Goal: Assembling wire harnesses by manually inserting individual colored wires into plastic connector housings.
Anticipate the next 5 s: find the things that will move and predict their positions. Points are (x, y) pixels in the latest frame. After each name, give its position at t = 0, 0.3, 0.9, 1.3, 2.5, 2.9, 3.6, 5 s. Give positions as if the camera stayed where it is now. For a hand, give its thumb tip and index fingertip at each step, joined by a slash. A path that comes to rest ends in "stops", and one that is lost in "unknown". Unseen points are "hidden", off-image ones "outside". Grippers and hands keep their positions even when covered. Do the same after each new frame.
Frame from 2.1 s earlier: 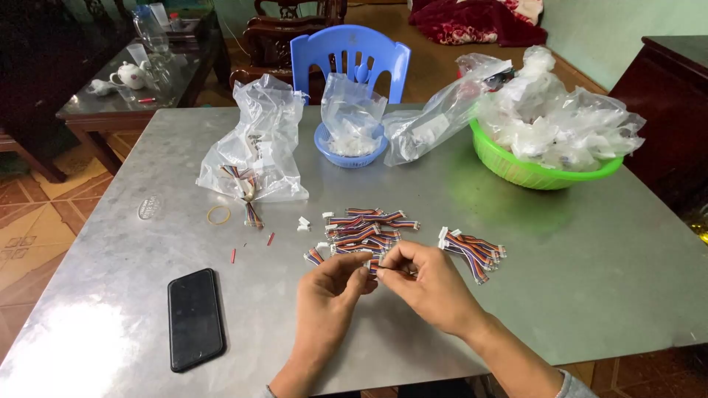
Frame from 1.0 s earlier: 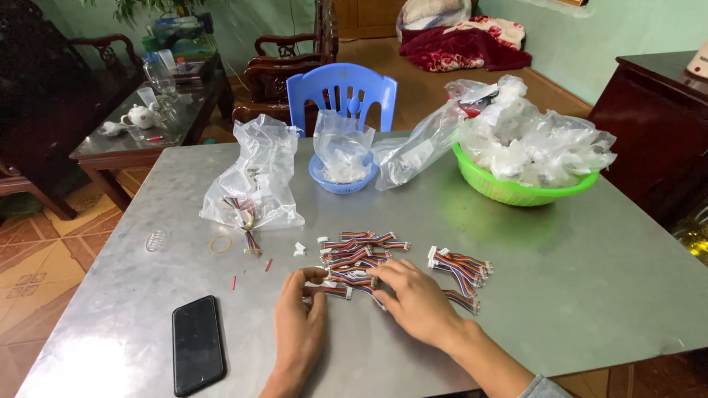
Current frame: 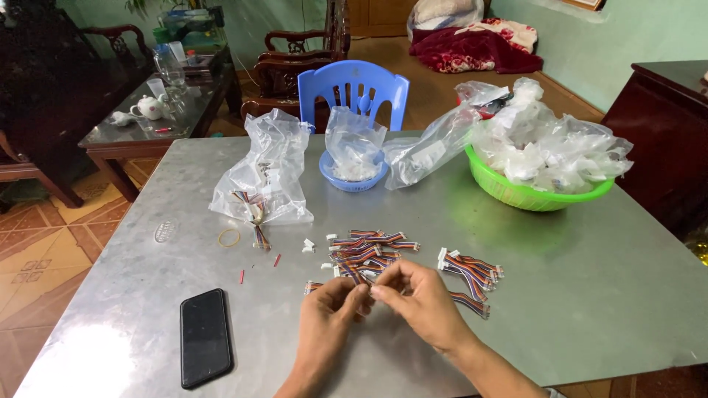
bundle of colored wires: (356, 275) (376, 272) (386, 275) (391, 286) (383, 274) (377, 276) (414, 261) (385, 287)
left hand: (366, 288)/(367, 304) (379, 300)/(382, 309) (384, 303)/(381, 317) (390, 310)/(388, 321) (377, 294)/(384, 305) (368, 285)/(377, 296) (363, 298)/(358, 287) (330, 302)/(338, 275)
right hand: (373, 289)/(376, 291) (370, 291)/(372, 303) (373, 288)/(381, 295) (385, 276)/(392, 279) (378, 285)/(388, 299) (378, 281)/(390, 293) (399, 256)/(400, 257) (375, 292)/(376, 297)

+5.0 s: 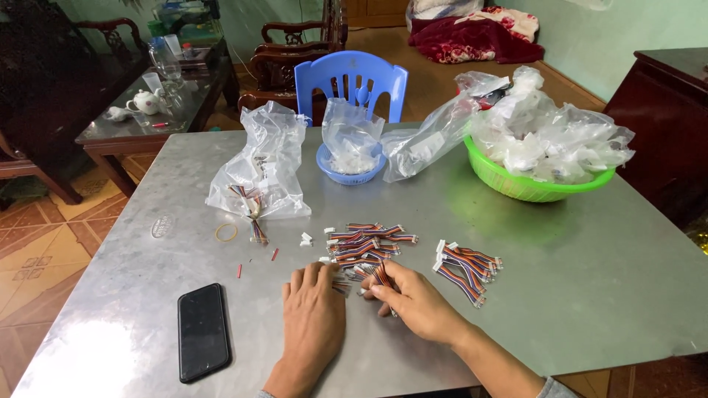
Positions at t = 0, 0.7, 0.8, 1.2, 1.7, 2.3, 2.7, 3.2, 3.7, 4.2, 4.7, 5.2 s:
bundle of colored wires: (384, 281) (410, 258) (409, 258) (408, 257) (407, 258) (398, 269) (399, 275) (395, 276) (378, 276) (380, 273) (388, 270) (390, 272)
white plastic connector housing: hidden hidden hidden hidden (340, 268) (363, 272) (367, 274) (366, 277) (360, 278) (364, 280) (367, 282) (369, 278)
left hand: (329, 297)/(336, 270) (345, 287)/(340, 281) (344, 285)/(344, 278) (342, 286)/(341, 286) (341, 273)/(347, 266) (361, 278)/(364, 262) (365, 284)/(366, 264) (366, 283)/(367, 267) (366, 284)/(360, 271) (365, 280)/(363, 280) (368, 290)/(369, 274) (370, 287)/(371, 267)
right hand: (374, 286)/(375, 291) (395, 262)/(393, 259) (394, 259)/(393, 263) (391, 262)/(393, 264) (391, 267)/(396, 276) (386, 280)/(384, 285) (385, 283)/(383, 288) (380, 284)/(379, 285) (374, 289)/(375, 292) (378, 282)/(382, 289) (383, 281)/(385, 282) (389, 284)/(391, 286)

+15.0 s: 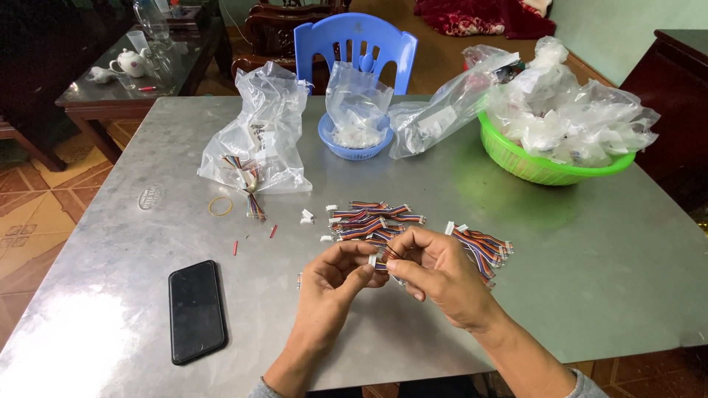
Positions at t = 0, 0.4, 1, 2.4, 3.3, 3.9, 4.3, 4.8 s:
right hand: (387, 263)/(392, 265) (388, 264)/(393, 265) (393, 263)/(406, 269) (383, 268)/(391, 273) (394, 261)/(409, 270) (396, 260)/(403, 266) (394, 261)/(402, 269) (389, 261)/(394, 265)

